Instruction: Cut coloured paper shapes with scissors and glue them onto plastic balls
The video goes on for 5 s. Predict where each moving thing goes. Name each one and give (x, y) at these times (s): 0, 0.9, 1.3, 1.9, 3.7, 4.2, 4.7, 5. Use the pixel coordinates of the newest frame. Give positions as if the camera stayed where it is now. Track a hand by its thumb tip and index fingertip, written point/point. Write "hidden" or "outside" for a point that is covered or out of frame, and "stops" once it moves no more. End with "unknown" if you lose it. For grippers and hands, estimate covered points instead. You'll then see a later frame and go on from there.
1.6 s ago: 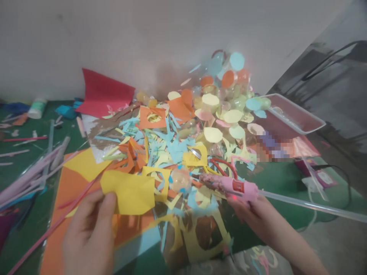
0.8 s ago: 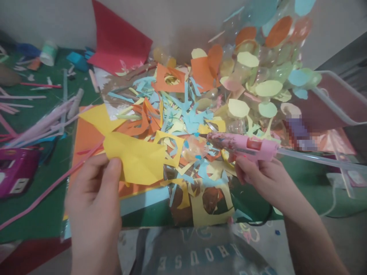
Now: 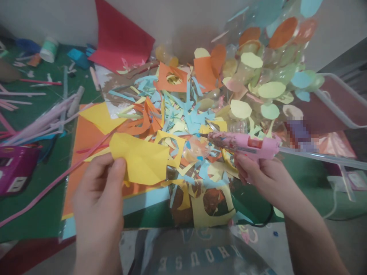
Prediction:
pink hot glue gun: (251, 146) (242, 152) (242, 153) (249, 156) (291, 169) (273, 169) (266, 169) (273, 178)
yellow paper piece: (141, 160) (138, 161) (137, 161) (137, 161) (145, 160) (166, 155) (198, 154) (201, 154)
left hand: (122, 160)/(123, 158) (118, 162)/(119, 161) (118, 161)/(121, 162) (120, 162)/(121, 161) (127, 159)/(126, 158) (145, 150)/(144, 145) (178, 140)/(173, 138) (183, 142)/(180, 142)
right hand: (235, 156)/(249, 181) (230, 164)/(244, 189) (228, 166)/(243, 189) (231, 169)/(244, 192) (268, 176)/(265, 189) (269, 176)/(274, 168) (280, 167)/(266, 166) (224, 146)/(231, 165)

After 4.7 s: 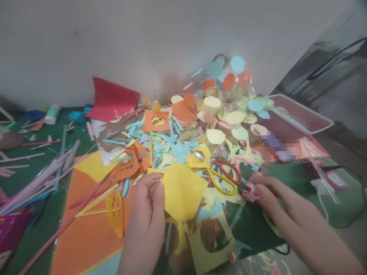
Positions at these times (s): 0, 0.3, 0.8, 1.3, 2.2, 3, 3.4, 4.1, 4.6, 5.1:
pink hot glue gun: (252, 189) (262, 200) stops
yellow paper piece: (182, 191) (186, 190) (184, 182) (184, 183) (182, 182) (183, 183) stops
left hand: (162, 184)/(161, 179) (168, 183)/(167, 181) (169, 172)/(168, 174) (165, 173)/(167, 175) (158, 180)/(159, 179) (173, 199)/(175, 179) (175, 200)/(174, 178) (178, 205)/(178, 180) (178, 190)/(177, 167) (181, 186)/(183, 167)
right hand: (255, 190)/(248, 188) (205, 179)/(215, 195) (200, 171)/(209, 184) (202, 171)/(209, 185) (207, 181)/(201, 168) (197, 193)/(192, 173) (195, 197)/(192, 173) (196, 198)/(197, 169) (195, 213)/(189, 187) (188, 221)/(183, 192)

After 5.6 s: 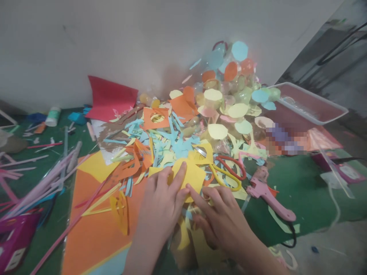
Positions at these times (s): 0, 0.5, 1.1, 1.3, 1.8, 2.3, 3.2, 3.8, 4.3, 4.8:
yellow paper piece: (188, 180) (188, 180) (189, 181) (189, 180) (188, 178) (188, 180) (186, 180) (187, 186) (162, 181) (159, 174)
scissors with yellow and red handles: (216, 164) (216, 164) (216, 164) (216, 164) (216, 164) (216, 164) (216, 164) (215, 164) (217, 166) (207, 175)
yellow paper scrap with a round hole: (201, 154) (201, 154) (201, 154) (201, 154) (201, 154) (201, 154) (201, 154) (201, 154) (207, 148) (223, 167)
left hand: (184, 186)/(185, 165) (194, 200)/(191, 166) (196, 205)/(193, 167) (196, 206)/(192, 167) (188, 195)/(191, 167) (186, 195)/(189, 167) (170, 185)/(160, 168) (183, 179)/(179, 168) (161, 180)/(151, 171) (156, 170)/(142, 163)
right hand: (196, 214)/(188, 189) (200, 217)/(189, 193) (196, 219)/(184, 197) (196, 218)/(183, 197) (193, 221)/(182, 201) (196, 218)/(184, 196) (228, 190)/(223, 169) (220, 169)/(223, 167) (213, 170)/(215, 169) (212, 191)/(202, 182)

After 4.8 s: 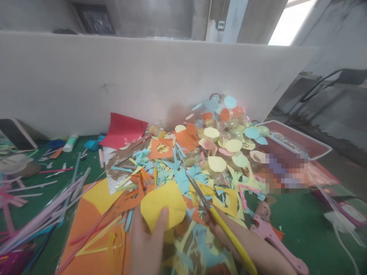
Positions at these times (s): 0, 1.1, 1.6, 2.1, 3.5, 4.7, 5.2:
yellow paper piece: (164, 206) (179, 208) (178, 211) (177, 213) (172, 214) (173, 223) (172, 219)
scissors with yellow and red handles: (210, 209) (216, 226) (218, 230) (218, 232) (213, 236) (213, 239) (212, 235)
left hand: (163, 203)/(149, 193) (179, 203)/(165, 191) (177, 206)/(164, 196) (176, 209)/(164, 198) (170, 213)/(159, 199) (175, 218)/(173, 209) (173, 215)/(168, 201)
right hand: (215, 229)/(205, 217) (214, 250)/(221, 247) (221, 269)/(208, 242) (220, 260)/(225, 258) (220, 271)/(216, 262) outside/(215, 262) (209, 260)/(220, 260)

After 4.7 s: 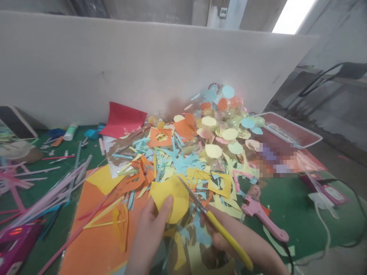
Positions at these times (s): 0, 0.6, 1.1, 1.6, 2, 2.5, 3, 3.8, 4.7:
yellow paper piece: (170, 199) (169, 197) (171, 199) (174, 194) (176, 190) (175, 190) (174, 192) (170, 191) (166, 189)
scissors with yellow and red handles: (206, 212) (205, 209) (207, 210) (209, 208) (210, 205) (209, 206) (208, 208) (206, 205) (202, 208)
left hand: (173, 194)/(171, 189) (170, 192)/(166, 183) (171, 194)/(168, 187) unknown
right hand: (203, 240)/(207, 231) (202, 228)/(212, 229) (207, 234)/(209, 228) (205, 218)/(218, 227) (208, 214)/(218, 228) (207, 217)/(216, 228) (206, 218)/(216, 230) (205, 218)/(209, 228) (202, 227)/(203, 225)

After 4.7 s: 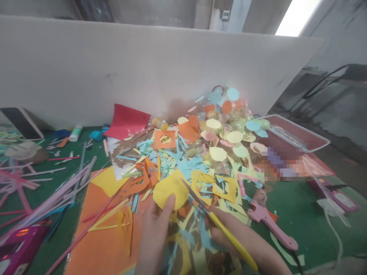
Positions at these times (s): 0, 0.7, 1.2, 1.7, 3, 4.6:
yellow paper piece: (171, 192) (173, 201) (164, 201) (161, 228) (165, 274) (178, 269)
scissors with yellow and red handles: (209, 212) (215, 225) (206, 218) hidden outside outside
left hand: (173, 192)/(171, 187) (179, 203)/(173, 195) (169, 200)/(166, 199) (167, 230)/(166, 225) outside/(165, 257) outside/(179, 266)
right hand: (209, 233)/(209, 230) (219, 256)/(212, 241) (208, 239)/(197, 226) unknown

